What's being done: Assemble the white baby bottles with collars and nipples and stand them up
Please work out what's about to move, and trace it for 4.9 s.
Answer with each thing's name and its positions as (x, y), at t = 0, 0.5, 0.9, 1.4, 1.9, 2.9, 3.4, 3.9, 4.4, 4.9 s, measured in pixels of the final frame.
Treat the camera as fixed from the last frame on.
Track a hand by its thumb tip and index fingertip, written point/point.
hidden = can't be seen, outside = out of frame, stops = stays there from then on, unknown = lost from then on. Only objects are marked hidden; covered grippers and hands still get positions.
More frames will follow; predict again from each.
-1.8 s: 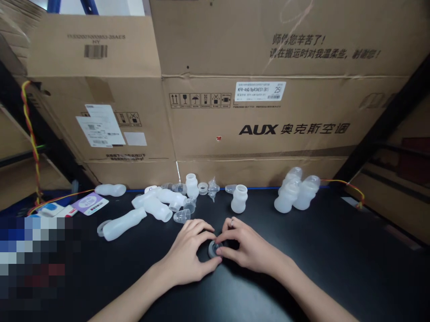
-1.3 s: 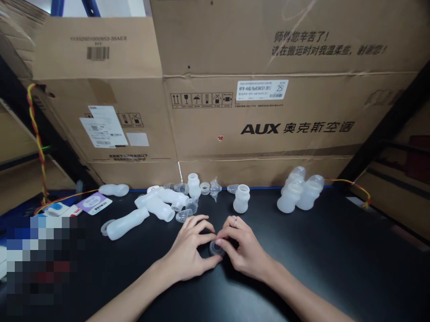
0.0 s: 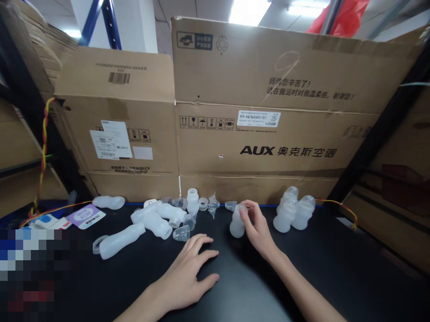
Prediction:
white baby bottle: (237, 224) (214, 239) (195, 220) (204, 243) (214, 242) (232, 231) (218, 250) (217, 258) (247, 215) (263, 209)
clear collar with nipple: (241, 210) (232, 222) (212, 206) (228, 245) (235, 235) (232, 217) (205, 248) (206, 256) (249, 203) (267, 198)
clear dome cap: (181, 233) (181, 233) hidden hidden hidden (181, 238) (196, 247) (197, 258) (248, 197) (268, 193)
clear dome cap: (189, 221) (189, 221) (189, 221) (189, 221) (189, 221) (189, 221) (189, 221) (189, 221) (190, 223) (213, 239)
left hand: (213, 277)/(220, 255) (210, 252)/(209, 233) (193, 229)/(191, 217) (195, 248)/(203, 236) (198, 252)/(211, 244) (184, 245)/(185, 230) (200, 256)/(202, 238) (211, 266)/(208, 256) (186, 234)/(190, 221) (202, 255)/(210, 243)
right hand: (241, 212)/(241, 207) (231, 222)/(230, 212) (229, 225)/(225, 224) (222, 229)/(229, 259) (227, 221)/(229, 251) (225, 234)/(225, 218) (218, 262)/(210, 236) (217, 260)/(208, 241) (241, 214)/(248, 207) (256, 209)/(274, 195)

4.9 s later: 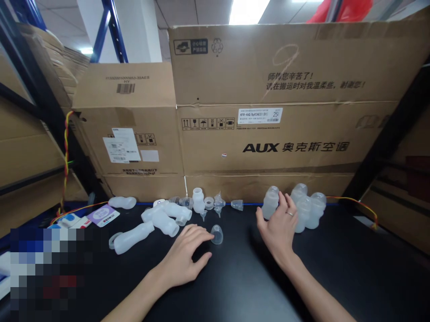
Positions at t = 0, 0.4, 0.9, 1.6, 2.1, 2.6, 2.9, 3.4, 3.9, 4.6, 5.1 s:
translucent collar ring: hidden hidden (180, 216) (209, 243) (210, 251) (212, 249) (211, 247) (221, 235) (211, 252) (202, 238) (208, 243)
clear silicone nipple: (218, 207) (218, 207) (227, 212) (202, 242) (202, 249) (198, 250) (199, 248) (207, 240) (202, 261) (202, 255) (210, 243)
left hand: (207, 250)/(215, 239) (188, 226)/(189, 219) (181, 222)/(181, 216) (205, 254)/(211, 236) (208, 262)/(216, 240) (212, 259)/(214, 238) (212, 258)/(215, 237) (213, 253)/(212, 230) (214, 258)/(217, 241) (200, 241)/(205, 228) (215, 255)/(213, 230)
right hand: (261, 206)/(279, 192) (227, 223)/(222, 210) (226, 213)/(228, 217) (216, 246)/(205, 249) (208, 274)/(200, 257) (204, 286)/(194, 251) (207, 261)/(197, 252) (215, 236)/(208, 248) (201, 269)/(206, 271) (205, 261)/(204, 249) (214, 239)/(209, 247)

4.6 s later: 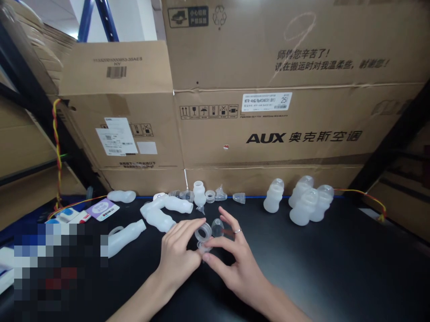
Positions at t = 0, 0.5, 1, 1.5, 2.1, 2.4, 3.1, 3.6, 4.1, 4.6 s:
white baby bottle: (161, 221) (161, 221) (161, 221) (161, 221) (197, 237) (217, 261) (221, 273) (214, 259) (207, 281) (199, 249)
translucent collar ring: (204, 233) (210, 238) (208, 245) (219, 230) (234, 213) (215, 242) (217, 252) (214, 240) (215, 257) (215, 245)
clear silicone nipple: (204, 251) (212, 238) (204, 245) (212, 232) (236, 210) (215, 238) (218, 248) (214, 236) (215, 251) (222, 243)
left hand: (201, 236)/(206, 223) (218, 250)/(215, 225) (213, 251)/(214, 229) (206, 252)/(209, 213) (200, 234)/(199, 220) (224, 258)/(223, 247) (220, 276)/(228, 258) (223, 260)/(226, 245) (217, 287)/(224, 263) (213, 260)/(214, 235)
right hand: (207, 257)/(206, 245) (216, 234)/(210, 243) (210, 258)/(198, 260) (216, 233)/(213, 239) (233, 217)/(234, 208) (213, 253)/(211, 228) (225, 267)/(209, 246) (213, 251)/(215, 236) (217, 266)/(208, 247) (218, 258)/(212, 237)

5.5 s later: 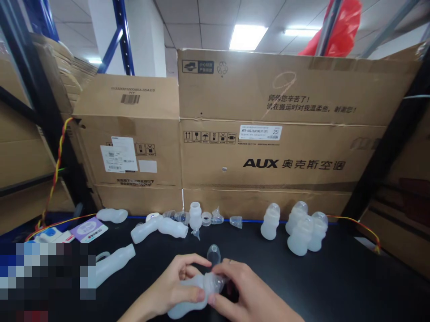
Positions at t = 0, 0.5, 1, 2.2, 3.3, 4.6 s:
white baby bottle: (188, 297) (195, 282) hidden (196, 283) (265, 237) (265, 239)
clear dome cap: (214, 255) (214, 255) hidden (220, 270) (267, 220) (268, 220)
translucent collar ring: (210, 286) (214, 277) hidden (210, 276) hidden (267, 226)
clear silicone nipple: (219, 284) hidden hidden (217, 271) hidden hidden
white baby bottle: (173, 228) (173, 228) (173, 228) (173, 228) (197, 252) (204, 268)
clear silicone nipple: (196, 234) (196, 234) (196, 234) (196, 234) (196, 234) (182, 245)
translucent collar ring: (206, 217) (206, 217) (206, 217) (206, 217) (206, 217) (234, 245)
left hand: (205, 305)/(207, 266) (204, 298)/(205, 255) unknown
right hand: (213, 301)/(210, 287) (206, 272)/(209, 279) unknown

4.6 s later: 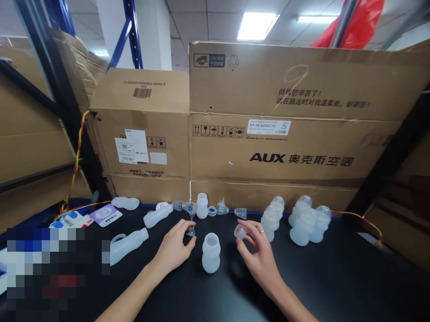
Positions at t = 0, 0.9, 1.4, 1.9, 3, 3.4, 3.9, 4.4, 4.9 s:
white baby bottle: (211, 253) (211, 253) (211, 253) (211, 253) (211, 247) (205, 255) (207, 263) (205, 254) (208, 257)
clear silicone nipple: (191, 231) (213, 225) (236, 251) (234, 275) (249, 244) (248, 250) (251, 257) (248, 246) (242, 253)
translucent collar ring: (240, 232) (234, 242) (226, 263) (220, 301) (234, 244) (229, 254) (230, 262) (228, 251) (232, 256)
left hand: (193, 237)/(198, 229) (200, 232)/(198, 222) (222, 266)/(215, 260) (232, 294)/(218, 282) (210, 256)/(208, 240) (212, 264)/(215, 245) (216, 270)/(217, 256) (214, 259)/(215, 247) (215, 271)/(219, 243)
right hand: (239, 239)/(239, 224) (235, 249)/(229, 232) (229, 284)/(221, 252) outside/(216, 277) (230, 255)/(230, 233) (228, 265)/(224, 244) (227, 271)/(230, 265) (233, 263)/(231, 246) (230, 262)/(229, 250)

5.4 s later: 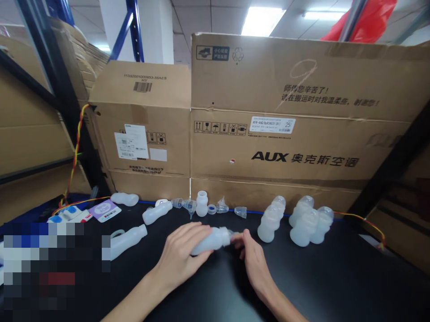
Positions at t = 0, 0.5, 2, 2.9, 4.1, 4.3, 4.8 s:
white baby bottle: (206, 241) (199, 236) (253, 226) stops
clear silicone nipple: (231, 235) (198, 216) hidden hidden hidden hidden hidden
translucent collar ring: (224, 236) (198, 221) (257, 214) stops
clear dome cap: (241, 212) (239, 213) (258, 209) stops
clear silicone nipple: (191, 207) (191, 207) (191, 207) (191, 207) (191, 223) (186, 218) (204, 223)
translucent collar ring: (212, 209) (212, 209) (212, 209) (212, 209) (212, 209) (210, 218) (202, 247)
clear dome cap: (222, 207) (222, 207) (222, 207) (222, 207) (230, 216) stops
left hand: (207, 247)/(213, 232) (204, 239)/(200, 218) (214, 266)/(220, 252) (192, 229)/(185, 217) (183, 225)/(186, 228) (179, 222)/(181, 225) (202, 252)/(206, 234)
right hand: (240, 231)/(230, 244) (235, 221)/(232, 209) (255, 213)/(258, 203) (216, 216)/(217, 204) (215, 217)/(212, 200) (208, 221)/(204, 202) (212, 247)/(206, 226)

